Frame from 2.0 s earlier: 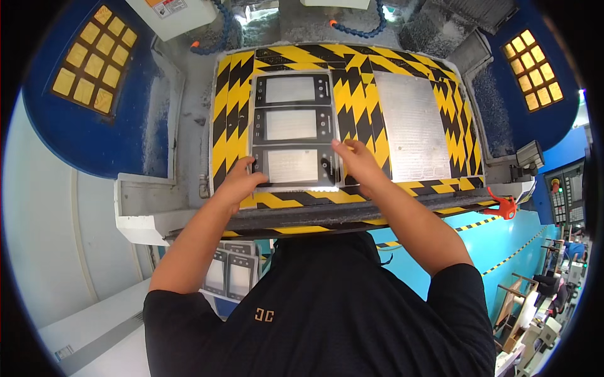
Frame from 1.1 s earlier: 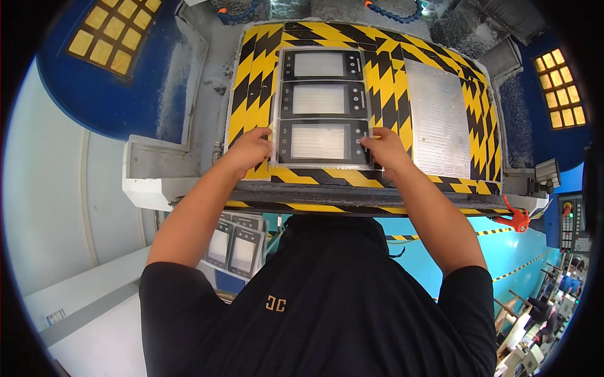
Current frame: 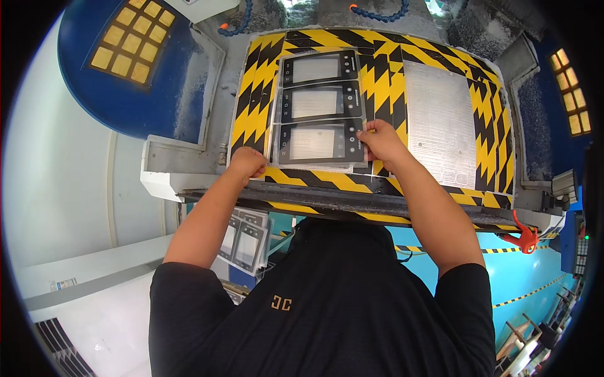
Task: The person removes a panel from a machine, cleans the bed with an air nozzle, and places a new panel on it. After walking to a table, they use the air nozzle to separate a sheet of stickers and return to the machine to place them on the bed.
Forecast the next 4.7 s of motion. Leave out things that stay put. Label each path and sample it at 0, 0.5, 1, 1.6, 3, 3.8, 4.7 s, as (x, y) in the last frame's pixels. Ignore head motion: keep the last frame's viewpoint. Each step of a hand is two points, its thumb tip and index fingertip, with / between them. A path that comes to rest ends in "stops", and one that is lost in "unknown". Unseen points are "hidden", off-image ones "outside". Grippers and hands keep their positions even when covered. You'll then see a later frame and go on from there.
stack of clear black-framed panel sheets: (316, 103) (317, 101) (317, 103) (316, 102) (228, 314) (224, 310) (224, 310)
orange air blow gun: (527, 239) (527, 239) (527, 239) (527, 239) (527, 239) (350, 269) (410, 227)
left hand: (266, 160)/(265, 160) (264, 161)/(264, 164) (263, 157)/(264, 156) (263, 159)/(261, 163) (254, 335)/(249, 332) (316, 307)/(315, 297) (255, 248)/(242, 237)
right hand: (358, 133)/(362, 131) (358, 129)/(363, 127) (357, 129)/(361, 127) (351, 132)/(353, 131) (564, 166)/(566, 163) (410, 250)/(410, 251) (350, 308)/(365, 289)

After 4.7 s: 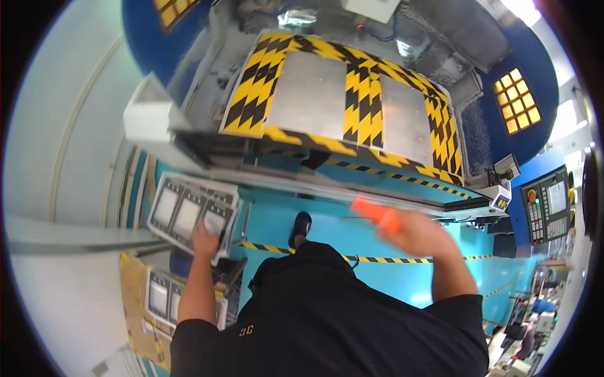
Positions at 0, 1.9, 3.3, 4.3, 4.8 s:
orange air blow gun: (377, 214) (455, 205) (431, 144) (405, 128) (377, 195)
left hand: (218, 233)/(204, 221) (231, 247)/(202, 224) (233, 248)/(204, 226) (233, 246)/(204, 223) (193, 245)/(191, 248)
right hand: (373, 238)/(378, 225) (462, 195)/(469, 191) (427, 144)/(436, 147) (402, 135)/(413, 136) (362, 209)/(363, 201)

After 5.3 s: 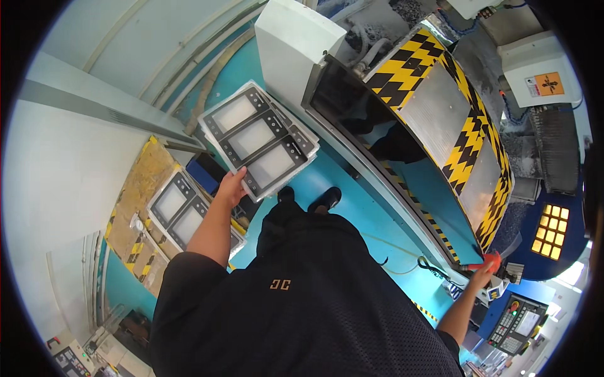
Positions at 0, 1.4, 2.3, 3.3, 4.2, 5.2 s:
orange air blow gun: (491, 262) (491, 278) stops
clear sheet with three black frames: (253, 139) (442, 150) (489, 182) stops
clear sheet with three black frames: hidden (401, 104) (458, 110) (441, 108) (437, 110) (442, 107)
left hand: (246, 169)/(246, 167) (383, 171)/(380, 141) (438, 93)/(436, 94) (392, 105)/(412, 96) unknown
right hand: (493, 259)/(493, 259) (471, 186)/(459, 177) (486, 177)/(484, 177) (446, 150)/(450, 153) stops

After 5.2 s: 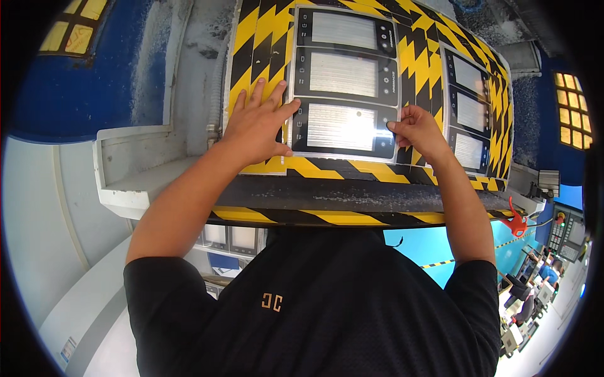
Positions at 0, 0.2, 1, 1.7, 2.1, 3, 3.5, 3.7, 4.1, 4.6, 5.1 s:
right hand: (389, 123)/(397, 121) (388, 127)/(396, 125) (389, 126)/(396, 123) (381, 128)/(401, 93) (378, 132)/(399, 95) (379, 134)/(398, 93) unknown

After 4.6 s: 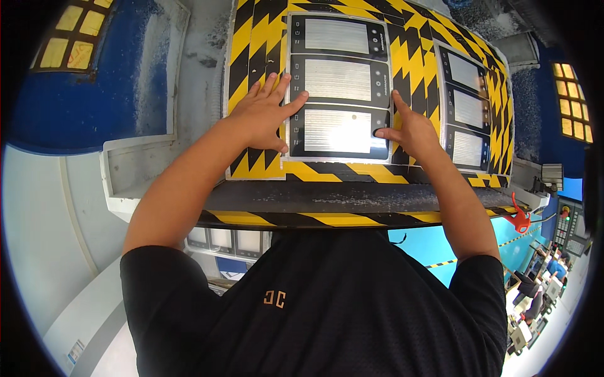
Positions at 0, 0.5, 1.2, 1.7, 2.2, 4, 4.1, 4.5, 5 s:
clear sheet with three black frames: (467, 109) (467, 109) (467, 109) (467, 109) (467, 109) (451, 102) (451, 102) (459, 105) (459, 105)
clear sheet with three black frames: (338, 80) (339, 79) (338, 80) (339, 79) (337, 80) (351, 80) stops
right hand: (379, 136)/(397, 92) (379, 135)/(398, 95) (378, 135)/(398, 94) (378, 135)/(398, 95) (438, 128)/(449, 100) (480, 135)/(483, 133) stops

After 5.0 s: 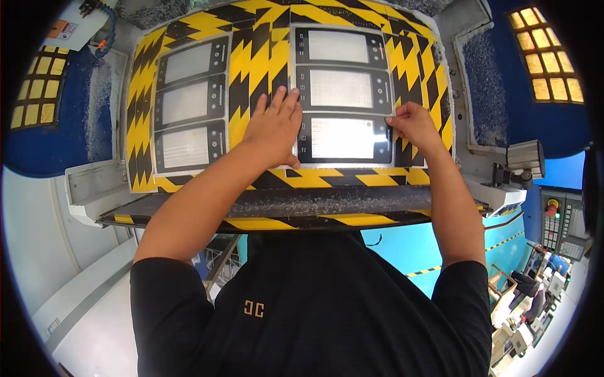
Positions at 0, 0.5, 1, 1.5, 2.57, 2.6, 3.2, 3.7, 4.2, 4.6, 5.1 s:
left hand: (293, 161)/(298, 103) (293, 164)/(321, 104) unknown
right hand: (388, 120)/(396, 117) (387, 120)/(396, 118) (386, 119)/(395, 118) (372, 118)/(395, 91) (370, 128)/(395, 94) (370, 129)/(395, 94) (372, 127)/(395, 91) (414, 151)/(438, 114) (511, 222)/(514, 217) (509, 218)/(516, 207) (413, 234)/(419, 230)

